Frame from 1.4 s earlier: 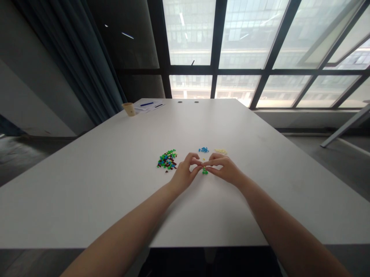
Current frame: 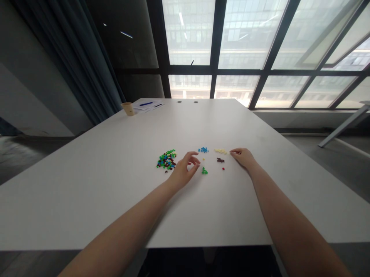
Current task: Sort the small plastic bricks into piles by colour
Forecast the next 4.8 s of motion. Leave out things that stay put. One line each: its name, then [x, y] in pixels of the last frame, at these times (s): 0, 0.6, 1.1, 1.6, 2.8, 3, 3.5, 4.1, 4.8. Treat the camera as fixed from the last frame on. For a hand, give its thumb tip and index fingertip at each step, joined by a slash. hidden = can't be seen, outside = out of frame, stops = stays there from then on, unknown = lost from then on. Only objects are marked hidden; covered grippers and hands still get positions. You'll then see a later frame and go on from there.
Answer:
small cream brick: hidden hidden hidden hidden [198, 161] [200, 162] [225, 148] [227, 152] [227, 152]
left hand: [199, 165]/[199, 156] [193, 160]/[194, 152] [172, 152]/[176, 149] [177, 155]/[179, 156] [198, 162]/[196, 160] [199, 163]/[197, 162] [196, 160]/[194, 156] [184, 154]/[185, 150] [175, 155]/[176, 155]
right hand: [231, 153]/[230, 152] [233, 154]/[231, 154] [230, 152]/[230, 153] [230, 151]/[229, 153] [214, 158]/[211, 158] [205, 165]/[202, 162] [226, 150]/[225, 150] [231, 151]/[230, 150] [232, 150]/[231, 150]

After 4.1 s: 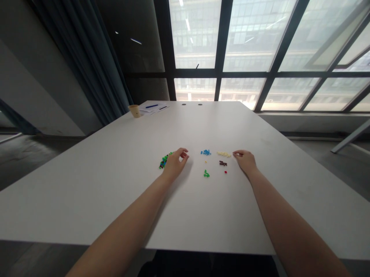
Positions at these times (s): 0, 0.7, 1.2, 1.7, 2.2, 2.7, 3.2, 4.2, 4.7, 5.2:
small cream brick: hidden hidden [176, 154] [200, 160] [203, 164] [230, 152] [231, 158] hidden hidden hidden
small green brick: hidden hidden hidden [180, 159] [180, 159] [180, 159] [180, 159] [186, 155] [204, 164] [205, 164]
left hand: [186, 156]/[187, 152] [178, 156]/[179, 156] [182, 155]/[183, 155] [200, 163]/[201, 162] [203, 167]/[204, 167] [189, 154]/[189, 153] [170, 155]/[173, 154] [186, 157]/[190, 157] [203, 167]/[205, 162] [204, 168]/[204, 164]
right hand: [234, 154]/[234, 153] [236, 153]/[234, 153] [235, 152]/[233, 153] [232, 153]/[229, 153] [208, 167]/[204, 162] [230, 153]/[229, 152] [233, 158]/[233, 159] [230, 154]/[230, 156] [209, 168]/[207, 165] [209, 166]/[208, 168]

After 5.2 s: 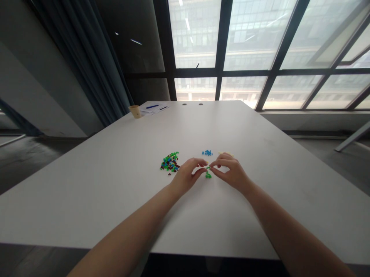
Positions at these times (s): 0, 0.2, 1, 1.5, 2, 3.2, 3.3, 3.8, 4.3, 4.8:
long brown brick: [177, 165] [177, 165] hidden hidden hidden [207, 167] [209, 166] [230, 168] stops
left hand: [206, 170]/[206, 166] [205, 169]/[206, 166] [188, 161]/[190, 161] [178, 165]/[178, 167] [199, 166]/[201, 165] [203, 169]/[205, 167] [203, 169]/[205, 165] [179, 163]/[180, 161] [176, 164]/[179, 165] [177, 162]/[179, 164]
right hand: [212, 168]/[211, 169] [211, 170]/[211, 170] [221, 160]/[220, 164] [229, 154]/[228, 157] [218, 163]/[216, 163] [213, 170]/[210, 167] [215, 166]/[213, 165] [233, 167]/[233, 167] [233, 161]/[234, 163] [232, 160]/[233, 163]

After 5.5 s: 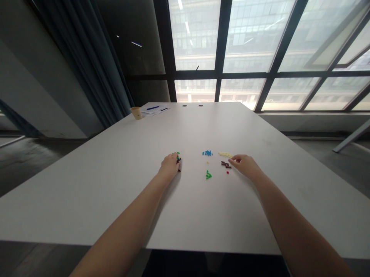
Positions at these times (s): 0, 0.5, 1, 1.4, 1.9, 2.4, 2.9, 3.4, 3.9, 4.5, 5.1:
long brown brick: [179, 160] [191, 160] [206, 166] [208, 165] [222, 155] [232, 164] [231, 165] [231, 165] [231, 165] hidden hidden
left hand: [178, 163]/[179, 160] [188, 161]/[191, 157] [202, 167]/[206, 165] [204, 168]/[206, 164] [198, 164]/[198, 159] [179, 174]/[177, 167] [174, 169]/[177, 168] [173, 166]/[176, 163] [173, 165]/[176, 166] [203, 169]/[203, 163] [204, 169]/[203, 164]
right hand: [230, 160]/[230, 162] [224, 161]/[222, 162] [210, 170]/[208, 167] [213, 167]/[211, 165] [225, 159]/[224, 158] [235, 167]/[235, 166] [234, 166]/[233, 166] [234, 163]/[234, 164] [233, 162]/[233, 163] [210, 169]/[209, 163] [210, 169]/[209, 168]

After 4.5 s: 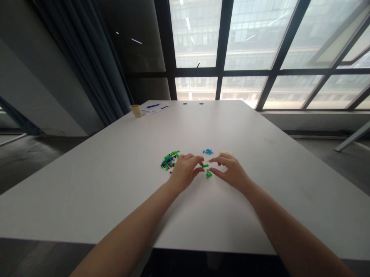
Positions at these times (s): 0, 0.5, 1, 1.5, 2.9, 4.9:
long green brick: [205, 165] [207, 167] [213, 174] [212, 174] hidden hidden
left hand: [204, 169]/[204, 162] [205, 168]/[203, 163] [184, 157]/[183, 154] unknown
right hand: [211, 169]/[210, 163] [211, 169]/[210, 167] [215, 176]/[217, 175] [218, 170]/[219, 171] [210, 170]/[208, 167] [224, 157]/[223, 158]

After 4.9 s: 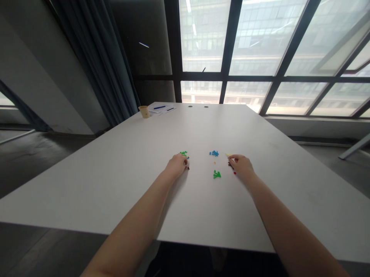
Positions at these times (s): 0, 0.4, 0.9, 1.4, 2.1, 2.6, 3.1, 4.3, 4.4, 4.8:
small blue brick: hidden [202, 160] [210, 164] [211, 163] [220, 159] [217, 156] [217, 156] hidden hidden hidden
small cream brick: hidden hidden hidden hidden hidden hidden hidden [213, 166] [213, 166] [243, 155]
right hand: [231, 159]/[229, 159] [222, 161]/[218, 161] [213, 166]/[212, 166] [213, 167]/[212, 164] [222, 160]/[222, 160] [220, 156]/[220, 156] [232, 159]/[231, 161] [216, 169]/[214, 168] [215, 169]/[213, 169] [244, 155]/[242, 156]

